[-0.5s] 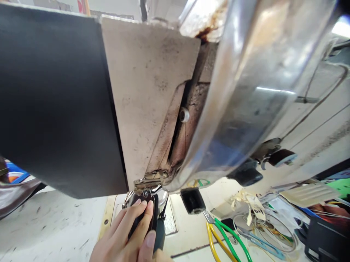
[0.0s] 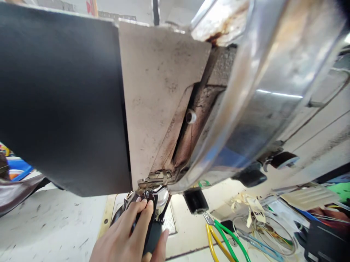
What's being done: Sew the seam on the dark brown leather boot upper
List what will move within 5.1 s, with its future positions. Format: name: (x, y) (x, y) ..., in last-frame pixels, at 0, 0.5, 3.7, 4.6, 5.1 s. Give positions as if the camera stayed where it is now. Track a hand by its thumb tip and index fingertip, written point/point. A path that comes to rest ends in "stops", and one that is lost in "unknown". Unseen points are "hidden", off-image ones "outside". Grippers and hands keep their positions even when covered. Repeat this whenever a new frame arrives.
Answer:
dark brown leather boot upper: hidden (140, 230) (135, 229) (134, 242) (133, 209)

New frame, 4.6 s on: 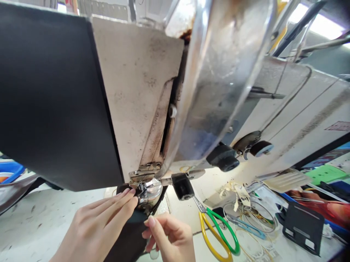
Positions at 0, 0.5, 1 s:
dark brown leather boot upper: (131, 231) (129, 202) (132, 236)
left hand: (128, 226)/(137, 202) (125, 218)/(140, 202) (127, 188)/(127, 184)
right hand: (148, 216)/(144, 226) (129, 235)/(124, 241) (158, 203)/(152, 219)

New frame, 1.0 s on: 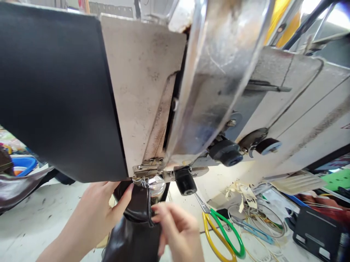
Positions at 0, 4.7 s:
left hand: (131, 184)/(131, 181) (135, 194)/(141, 193)

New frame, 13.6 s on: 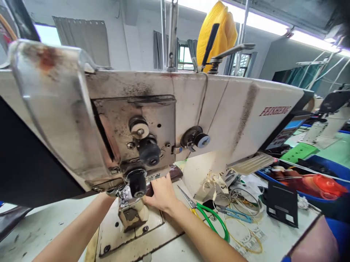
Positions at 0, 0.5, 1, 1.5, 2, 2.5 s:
dark brown leather boot upper: (148, 186) (135, 207) (138, 218) (135, 220) (135, 219) (140, 217)
right hand: (144, 192)/(149, 181) (134, 225)/(132, 192) (139, 256)/(134, 195) (144, 208)/(128, 196) (144, 205)/(129, 195) (143, 236)/(128, 194)

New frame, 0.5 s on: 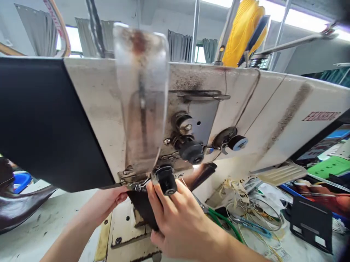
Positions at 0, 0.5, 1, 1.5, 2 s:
dark brown leather boot upper: (150, 204) (156, 215) (152, 217) (153, 217) (158, 215)
left hand: (130, 174)/(129, 181) (133, 207)/(139, 215) (133, 187)/(134, 192) (135, 189)/(131, 201) (135, 187)/(133, 197)
right hand: (151, 222)/(148, 189) (159, 254)/(152, 193) (162, 206)/(146, 193) (163, 203)/(148, 192) (160, 235)/(146, 190)

